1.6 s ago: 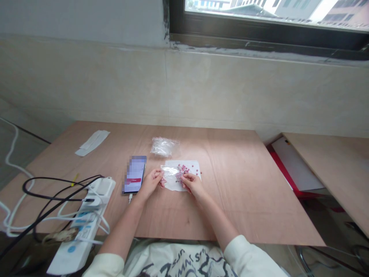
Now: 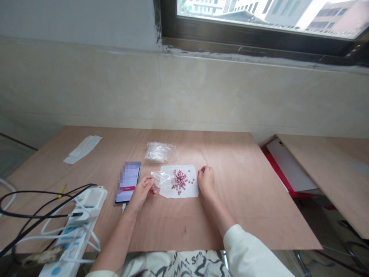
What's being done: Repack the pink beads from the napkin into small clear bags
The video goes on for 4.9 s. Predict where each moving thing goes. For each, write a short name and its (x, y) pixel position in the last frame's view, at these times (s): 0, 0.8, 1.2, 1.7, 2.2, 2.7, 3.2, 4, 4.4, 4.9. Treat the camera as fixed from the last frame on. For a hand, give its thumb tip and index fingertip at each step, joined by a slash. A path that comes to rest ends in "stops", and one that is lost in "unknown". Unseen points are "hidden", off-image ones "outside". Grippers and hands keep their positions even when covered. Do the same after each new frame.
small clear zip bag: (163, 180) (177, 183) (179, 186) (179, 185) (180, 190) (176, 190) (172, 191) (172, 194) (168, 184) (168, 182)
left hand: (156, 179)/(155, 180) (171, 195)/(168, 192) (172, 181)/(173, 179) (173, 178)/(173, 180) (178, 186)/(178, 187) (170, 185)/(168, 193) (175, 198)/(171, 203) (165, 187)/(166, 183) (161, 178)/(161, 183) (160, 175)/(161, 180)
right hand: (201, 171)/(201, 170) (185, 177)/(185, 180) (186, 182)/(187, 184) (185, 179)/(187, 181) (182, 183)/(185, 184) (179, 189)/(179, 189) (171, 192)/(171, 201) (174, 193)/(170, 191) (181, 183)/(182, 184) (176, 188)/(178, 187)

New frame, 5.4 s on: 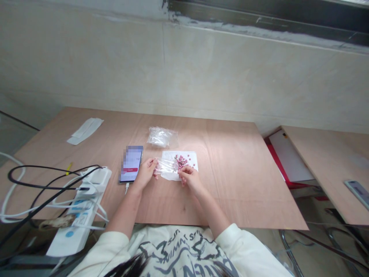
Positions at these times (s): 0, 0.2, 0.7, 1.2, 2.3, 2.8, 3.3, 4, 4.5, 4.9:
small clear zip bag: (167, 166) (169, 165) (171, 165) (171, 166) (174, 166) (173, 167) (173, 172) (176, 178) (174, 183) (175, 187)
left hand: (159, 159)/(159, 165) (162, 158)/(161, 162) (167, 160)/(167, 161) (166, 160)/(164, 153) (170, 162)/(171, 155) (169, 163)/(168, 154) (170, 161)/(171, 161) (174, 165)/(173, 169) (174, 170)/(173, 174) (178, 172)/(177, 177)
right hand: (178, 171)/(181, 173) (180, 170)/(182, 172) (180, 169)/(182, 171) (180, 170)/(182, 172) (179, 164)/(182, 166) (179, 163)/(180, 164) (179, 164)/(180, 162) (181, 165)/(184, 168) (181, 168)/(184, 170) (180, 171)/(181, 173)

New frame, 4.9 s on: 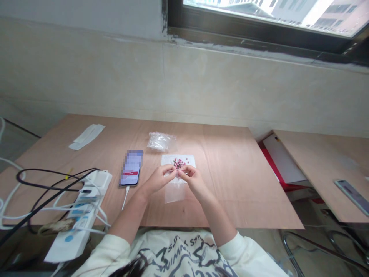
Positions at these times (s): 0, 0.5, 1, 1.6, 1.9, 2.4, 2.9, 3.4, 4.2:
small clear zip bag: (175, 187) (179, 184) (176, 181) (162, 141) (169, 141) (173, 142) stops
left hand: (177, 172)/(177, 177) (176, 169)/(176, 173) (168, 168)/(169, 171) (154, 172)/(157, 173) (154, 174)/(156, 176) (163, 182)/(165, 181) (163, 182)/(164, 183) stops
right hand: (179, 171)/(180, 173) (179, 167)/(180, 170) (177, 173)/(178, 178) (166, 140)/(170, 137) (178, 140)/(180, 142) (205, 177)/(205, 182) stops

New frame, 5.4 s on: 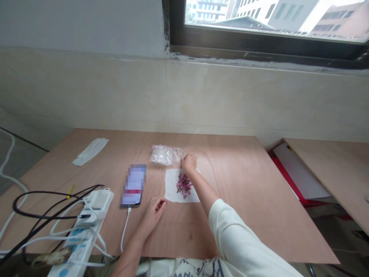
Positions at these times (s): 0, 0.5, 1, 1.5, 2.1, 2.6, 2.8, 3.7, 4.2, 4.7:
small clear zip bag: (178, 156) (195, 164) (182, 201) (178, 204) (177, 208) (175, 193) (177, 194) (180, 188) stops
left hand: (166, 202)/(168, 204) (167, 189)/(169, 186) (171, 198)/(173, 197) (177, 211)/(173, 217) (171, 202)/(168, 207) (166, 199)/(177, 181) (171, 199)/(181, 181) (179, 198)/(180, 185) stops
right hand: (183, 159)/(185, 158) (205, 167)/(204, 164) (190, 195)/(189, 192) (176, 208)/(179, 216) (184, 206)/(185, 214) (179, 205)/(182, 210) (176, 203)/(175, 200) (202, 185)/(197, 183) (189, 187)/(188, 188) (198, 187)/(196, 187)

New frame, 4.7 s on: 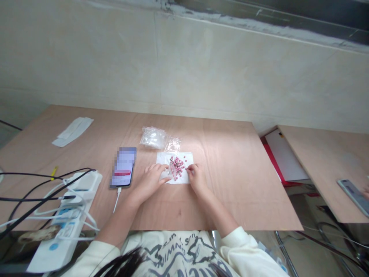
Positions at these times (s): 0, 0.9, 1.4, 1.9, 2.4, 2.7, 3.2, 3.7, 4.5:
left hand: (169, 178)/(169, 169) (170, 178)/(169, 170) (168, 177)/(167, 168) (168, 175)/(167, 168) (169, 176)/(167, 169) (167, 176)/(166, 168) (167, 176)/(166, 168) (162, 175)/(161, 168) (168, 174)/(167, 168)
right hand: (189, 170)/(187, 170) (181, 170)/(180, 171) (188, 162)/(185, 162) (182, 168)/(181, 165) (180, 168)/(179, 168) (183, 167)/(183, 166) (174, 169)/(173, 168) (177, 163)/(177, 164) (169, 171)/(168, 169)

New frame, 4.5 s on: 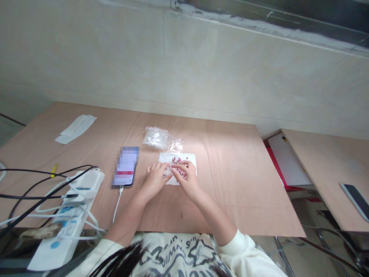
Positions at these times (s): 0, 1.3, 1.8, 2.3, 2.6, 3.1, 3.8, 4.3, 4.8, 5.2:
small clear zip bag: (168, 171) (176, 180) (178, 184) (181, 186) (180, 183) (178, 183) (200, 183) (233, 176) stops
small clear zip bag: (175, 145) (175, 145) (175, 145) (175, 145) (175, 145) (175, 145) (175, 145) (175, 145) (180, 138) (176, 177)
left hand: (171, 174)/(170, 169) (170, 172)/(171, 173) (174, 178)/(175, 180) (178, 180)/(178, 182) (174, 178)/(174, 181) (172, 177)/(172, 179) (175, 178)/(179, 174) (162, 172)/(165, 170) (157, 169)/(159, 167) (169, 176)/(169, 178)
right hand: (172, 172)/(171, 170) (183, 175)/(184, 176) (181, 178)/(182, 180) (182, 179)/(185, 181) (185, 178)/(188, 180) (182, 179)/(183, 180) (205, 175)/(203, 180) (211, 155)/(214, 153) (184, 143)/(182, 144) (183, 174)/(181, 171)

